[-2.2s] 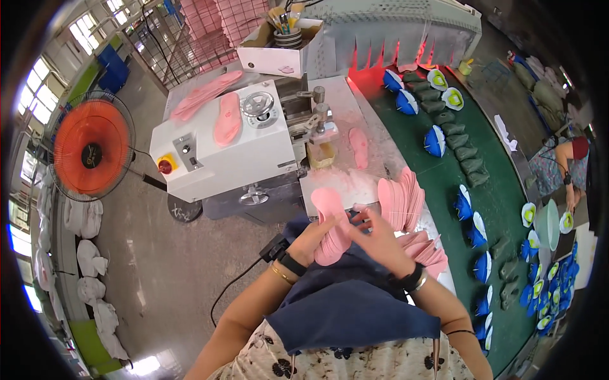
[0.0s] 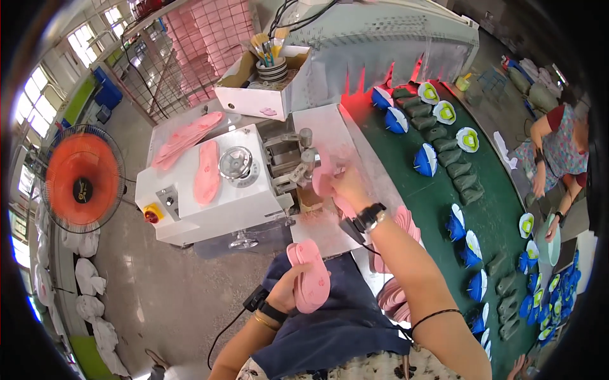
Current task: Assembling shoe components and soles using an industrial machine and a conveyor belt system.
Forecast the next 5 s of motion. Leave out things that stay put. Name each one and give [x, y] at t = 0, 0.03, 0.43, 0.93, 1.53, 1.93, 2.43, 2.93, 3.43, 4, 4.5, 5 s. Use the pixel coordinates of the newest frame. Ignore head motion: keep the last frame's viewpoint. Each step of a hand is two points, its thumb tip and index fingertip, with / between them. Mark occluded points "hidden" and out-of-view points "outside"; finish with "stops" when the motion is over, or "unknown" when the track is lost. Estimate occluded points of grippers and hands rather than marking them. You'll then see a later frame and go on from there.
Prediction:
stack of pink insoles: [309, 275] [309, 276] [316, 268] [353, 235] [333, 252] [324, 291] [330, 284] [345, 261] [325, 289] [329, 313] [327, 302] [353, 278]
pink insole: [324, 176] [327, 169] [347, 144] [422, 94] [422, 93] [422, 93] hidden hidden hidden hidden hidden hidden
pink insole: hidden hidden hidden hidden [367, 228] [339, 185] [342, 139] [410, 93] [426, 100] [426, 100] hidden hidden
pink insole: hidden hidden hidden hidden hidden hidden hidden hidden [362, 250] [340, 224] [344, 179] [438, 107]
left hand: [315, 267]/[325, 261] [312, 267]/[322, 261] [312, 260]/[317, 252] [356, 243]/[357, 236] [337, 240]/[338, 235] [320, 284]/[334, 276] [332, 277]/[335, 269] [345, 267]/[348, 269] [328, 281]/[334, 276] [328, 309]/[340, 301] [330, 298]/[335, 289] [349, 286]/[354, 284]
right hand: [337, 175]/[346, 166] [338, 175]/[347, 164] [330, 158]/[330, 164] [422, 99]/[422, 101] [361, 236]/[361, 242] [344, 184]/[351, 176] [341, 153]/[341, 157] [418, 111]/[419, 109] [356, 248]/[357, 250] [339, 206]/[341, 204] [345, 191]/[345, 193] [425, 114]/[426, 114]

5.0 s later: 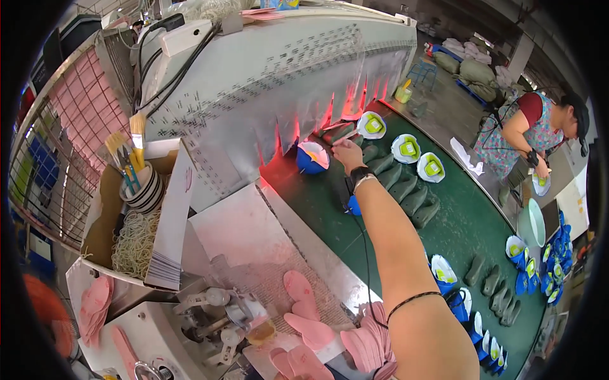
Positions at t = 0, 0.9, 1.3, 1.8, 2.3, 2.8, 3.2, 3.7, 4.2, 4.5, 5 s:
stack of pink insoles: [303, 366] outside outside [311, 377] outside outside outside outside outside outside outside
pink insole: hidden [271, 335] [264, 325] [356, 156] [346, 164] stops
pink insole: hidden hidden hidden hidden outside [271, 344] [267, 346] [345, 191] [374, 157] stops
pink insole: hidden hidden hidden hidden hidden hidden hidden hidden hidden outside [283, 369]
left hand: [301, 376]/[306, 371] outside outside outside/[311, 375] outside outside outside outside outside outside outside
right hand: [332, 148]/[334, 147] [276, 315]/[281, 300] [273, 305]/[273, 298] [344, 162]/[345, 161] outside [286, 333]/[290, 317] [284, 316]/[291, 307] [346, 193]/[344, 196] outside/[311, 377] outside [289, 340]/[292, 333]

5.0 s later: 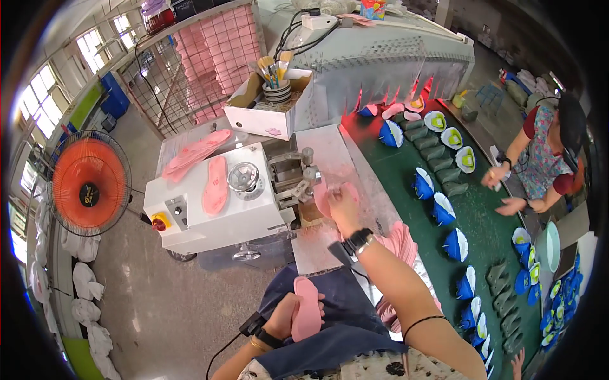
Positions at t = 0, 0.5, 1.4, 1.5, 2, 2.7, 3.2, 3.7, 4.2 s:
stack of pink insoles: [305, 308] [305, 288] [319, 259] [316, 271] [306, 322] [336, 274] [320, 273] [310, 319] [312, 311]
pink insole: [322, 197] [320, 159] [413, 120] stops
pink insole: hidden hidden [341, 239] [341, 246] [324, 186] [417, 139] [422, 126] stops
pink insole: hidden hidden hidden hidden hidden hidden hidden [329, 216] [328, 181]
left hand: [303, 296]/[321, 297] [306, 279]/[316, 277] [324, 255]/[327, 248] [321, 263]/[325, 260] [304, 312]/[322, 319] [326, 273]/[334, 278] [323, 268]/[328, 269] [305, 305]/[322, 306] [312, 303]/[318, 301]
right hand: [329, 197]/[332, 195] [326, 172]/[328, 176] [342, 248]/[343, 246] [340, 255]/[341, 255] [339, 198]/[348, 192] [405, 141]/[409, 141] [342, 261]/[342, 263] [337, 217]/[339, 211] [335, 187]/[335, 190]

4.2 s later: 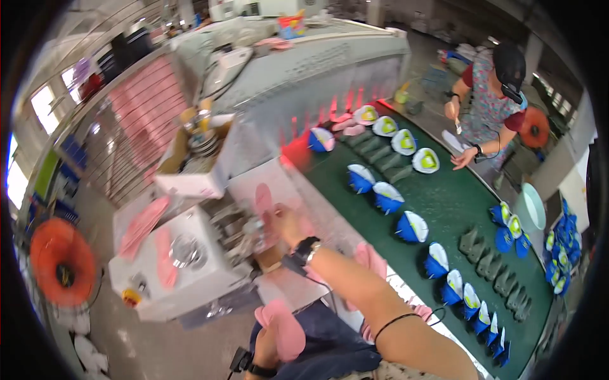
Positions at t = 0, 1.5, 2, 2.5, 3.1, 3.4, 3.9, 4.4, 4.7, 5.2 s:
stack of pink insoles: [282, 328] [285, 348] [297, 326] [296, 315] [286, 353] [291, 356] [302, 338] [302, 330] [297, 344] [293, 367]
pink insole: [265, 206] [353, 137] [353, 137] [353, 137] [353, 137] [353, 137] [353, 137] [353, 137] hidden hidden
pink insole: hidden [268, 235] [324, 179] [369, 138] stops
pink insole: hidden hidden hidden hidden [286, 276] [287, 243] [335, 183] [381, 147] stops
pink insole: hidden hidden hidden hidden hidden hidden hidden hidden [309, 335] [285, 266]
left hand: [279, 321]/[286, 318] [276, 337]/[293, 335] [289, 318]/[295, 318] [294, 320]/[299, 318] [271, 339]/[292, 336] [280, 345]/[298, 344] [296, 334]/[302, 333] [301, 328]/[310, 330] [295, 334]/[304, 332] [281, 356]/[298, 353]
right hand: [273, 210]/[276, 212] [289, 239]/[294, 231] [323, 184]/[324, 188] [321, 180]/[322, 177] [296, 269]/[296, 264] [303, 245]/[304, 235] [333, 185]/[335, 186] [331, 200]/[329, 200] [315, 318]/[316, 315] [299, 252]/[305, 243]

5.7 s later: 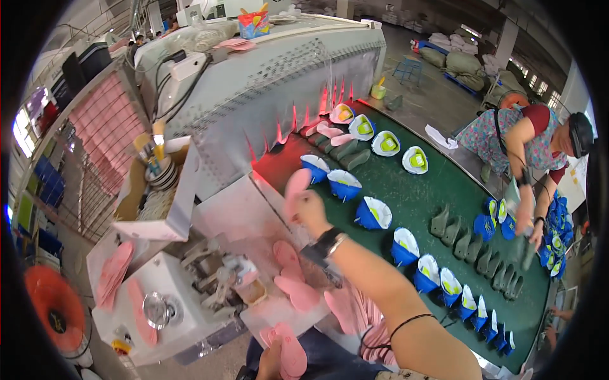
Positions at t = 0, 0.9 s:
stack of pink insoles: [286, 349] [275, 363]
pink insole: [297, 192] [363, 163]
left hand: [278, 340]/[286, 339] [262, 352]/[280, 347]
right hand: [301, 196]/[299, 199] [287, 313]/[287, 304]

